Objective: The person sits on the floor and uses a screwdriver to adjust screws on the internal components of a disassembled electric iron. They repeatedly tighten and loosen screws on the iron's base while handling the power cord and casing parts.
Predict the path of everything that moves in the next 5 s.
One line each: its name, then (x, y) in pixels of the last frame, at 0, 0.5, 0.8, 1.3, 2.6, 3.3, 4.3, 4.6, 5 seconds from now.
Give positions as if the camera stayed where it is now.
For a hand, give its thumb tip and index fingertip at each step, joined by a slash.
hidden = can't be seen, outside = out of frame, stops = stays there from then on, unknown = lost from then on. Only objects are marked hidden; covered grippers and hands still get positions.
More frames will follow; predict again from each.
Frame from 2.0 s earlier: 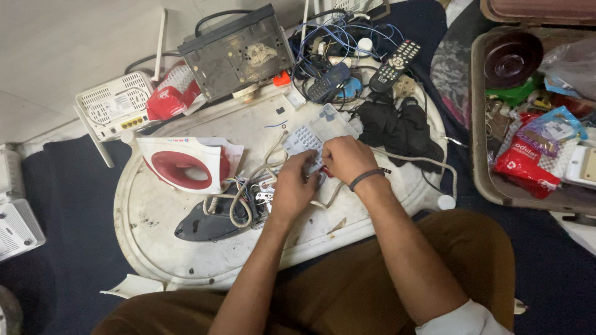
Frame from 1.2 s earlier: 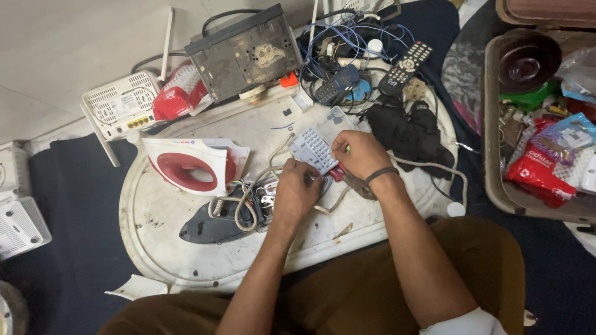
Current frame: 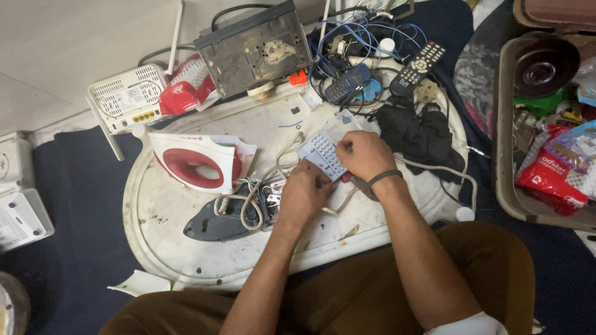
grey screwdriver bit case with clear lid: (328, 152) (332, 164) stops
left hand: (334, 186)/(326, 182) (331, 197)/(330, 192) (331, 198)/(329, 193) (335, 190)/(328, 183) (326, 182)/(319, 163) stops
right hand: (339, 147)/(345, 147) (343, 145)/(347, 145) (342, 146)/(346, 146) (337, 145)/(346, 150) (338, 145)/(345, 151) (339, 144)/(343, 150) (339, 146)/(350, 153) stops

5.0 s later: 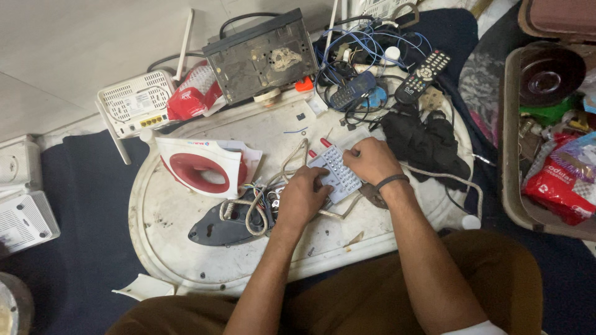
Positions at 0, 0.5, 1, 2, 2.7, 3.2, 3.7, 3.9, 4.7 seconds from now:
grey screwdriver bit case with clear lid: (337, 172) (337, 172) (336, 172) (338, 173) (338, 172) (339, 173) (347, 161) stops
dark metal iron soleplate: (245, 219) (245, 219) (245, 219) (245, 219) (245, 219) (245, 219) (259, 221) (261, 216) (254, 216)
beige braided power cord: (255, 214) (255, 214) (255, 214) (255, 214) (255, 214) (255, 214) (258, 227) (228, 204) (225, 203)
left hand: (330, 190)/(326, 173) (330, 189)/(326, 172) (331, 189)/(325, 173) (326, 187)/(311, 174) (329, 187)/(315, 174) (311, 175)/(309, 167) (279, 211)/(280, 196) (280, 220)/(280, 195) (278, 213)/(274, 193)
right hand: (345, 155)/(358, 164) (344, 153)/(354, 158) (344, 151)/(352, 154) (344, 151)/(348, 148) (339, 156)/(340, 150) (337, 154)/(340, 147) (296, 206)/(298, 194) (297, 213)/(295, 196) (297, 203)/(289, 192)

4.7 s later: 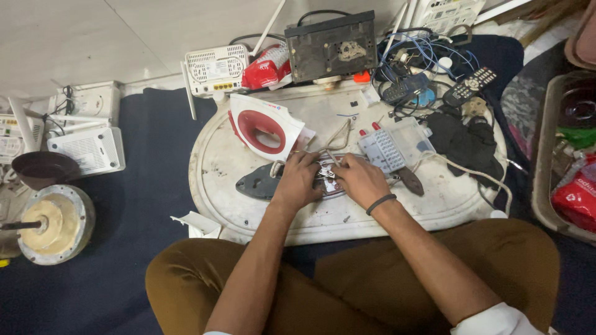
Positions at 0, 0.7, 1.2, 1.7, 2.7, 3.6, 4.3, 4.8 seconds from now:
beige braided power cord: (277, 168) (273, 170) (275, 168) (270, 169) (296, 188) (325, 159) (325, 158) (335, 161)
left hand: (318, 189)/(318, 170) (318, 184)/(316, 171) (317, 193)/(320, 174) (303, 201)/(316, 171) (299, 205)/(300, 187) (315, 200)/(319, 167) (320, 179)/(318, 173) (325, 178)/(327, 168)
right hand: (339, 181)/(333, 170) (336, 188)/(333, 171) (338, 185)/(333, 170) (335, 186)/(334, 172) (338, 185)/(334, 175) (345, 187)/(342, 178) (347, 180)/(341, 170) (367, 158)/(370, 142)

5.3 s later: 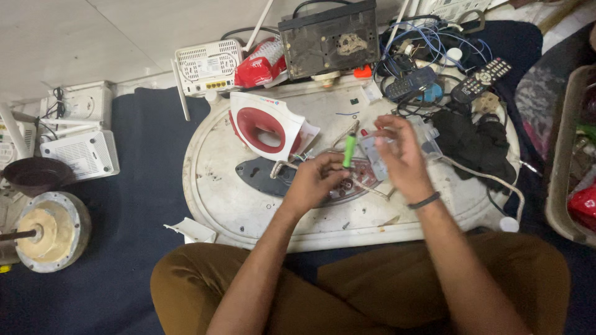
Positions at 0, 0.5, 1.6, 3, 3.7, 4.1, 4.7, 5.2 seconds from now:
green screwdriver: (349, 153) (338, 149) (344, 138) (350, 143) (344, 130) (342, 144) (340, 149) (345, 161)
beige braided power cord: (282, 167) (282, 167) (282, 167) (282, 167) (282, 167) (282, 167) (301, 179) (318, 154)
left hand: (347, 175)/(347, 158) (352, 166)/(346, 156) (360, 145)/(355, 141) (362, 143)/(359, 141) (359, 135)/(352, 128) (348, 168)/(349, 159) (298, 177)/(306, 162) (296, 177)/(303, 172)
right hand: (376, 141)/(382, 119) (407, 157)/(407, 151) (390, 166)/(392, 162) (394, 143)/(395, 141) (387, 148)/(388, 144) (359, 158)/(354, 143) (341, 154)/(341, 152) (338, 169)/(336, 160)

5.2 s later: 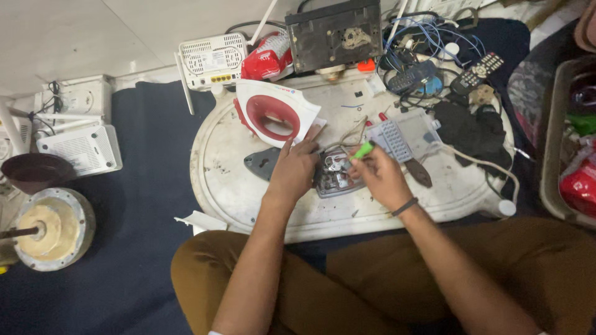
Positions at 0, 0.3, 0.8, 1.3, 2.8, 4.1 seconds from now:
green screwdriver: (360, 154) (357, 166) (361, 166) (363, 164) (354, 180) (346, 193)
dark metal iron soleplate: (315, 169) (320, 175) stops
red and white iron casing: (277, 113) (290, 118) stops
beige braided power cord: (333, 147) (323, 180) (343, 154) (324, 183) (327, 183) (308, 162)
left hand: (308, 170)/(315, 166) (315, 179)/(323, 169) (317, 193)/(327, 187) (324, 194)/(327, 175) (326, 197)/(331, 169) (350, 208)/(355, 194)
right hand: (353, 161)/(351, 153) (350, 175)/(353, 165) (354, 174)/(355, 167) (356, 172)/(358, 164) (348, 188)/(350, 174) (350, 196)/(348, 183)

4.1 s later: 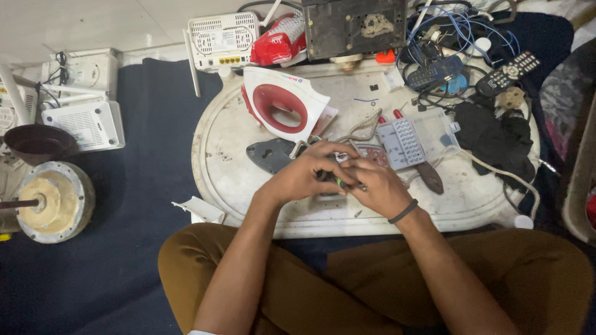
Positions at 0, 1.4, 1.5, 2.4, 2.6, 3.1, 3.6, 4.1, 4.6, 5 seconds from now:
green screwdriver: (341, 182) (339, 182) (339, 183) (333, 185) (335, 184) (333, 182) (350, 163) (351, 154) (347, 149) (346, 149)
beige braided power cord: (301, 148) (301, 146) (301, 146) (302, 146) (302, 145) (303, 145) (318, 167) (318, 169) (316, 172) (333, 164)
left hand: (344, 197)/(349, 184) (342, 196)/(336, 182) (342, 196)/(337, 181) (330, 201)/(339, 186) (333, 197)/(340, 184) (333, 195)/(327, 180) (326, 194)/(329, 163) (315, 186)/(332, 154) (315, 186)/(328, 164) (325, 187)/(320, 158)
right hand: (346, 186)/(344, 173) (344, 187)/(340, 170) (343, 188)/(343, 166) (342, 189)/(337, 179) (338, 190)/(338, 173) (344, 185)/(337, 172) (353, 171)/(350, 156) (349, 159)/(350, 144) (341, 157)/(344, 143) (340, 156)/(344, 143)

